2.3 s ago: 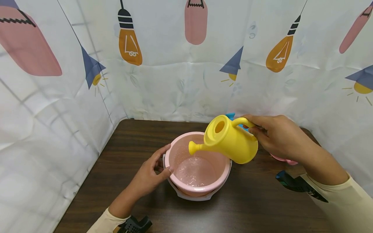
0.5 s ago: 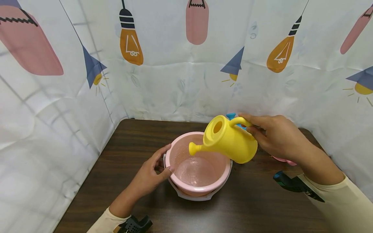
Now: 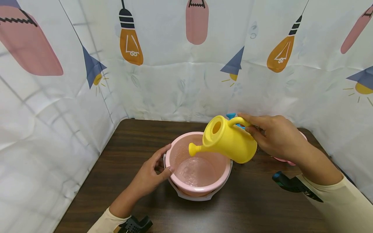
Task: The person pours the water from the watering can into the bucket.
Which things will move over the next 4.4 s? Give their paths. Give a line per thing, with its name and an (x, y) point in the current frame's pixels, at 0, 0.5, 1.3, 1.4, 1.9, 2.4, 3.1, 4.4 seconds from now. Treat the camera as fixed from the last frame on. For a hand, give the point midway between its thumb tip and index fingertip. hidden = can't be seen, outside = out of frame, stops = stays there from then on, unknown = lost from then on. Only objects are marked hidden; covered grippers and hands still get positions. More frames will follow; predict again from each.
yellow watering can: (230, 140) (228, 140) (226, 141) (226, 141) (225, 142) (223, 142) (222, 143) (220, 143)
right hand: (237, 124) (236, 124) (231, 124) (231, 124) (227, 125) (225, 126) (223, 126) (219, 127)

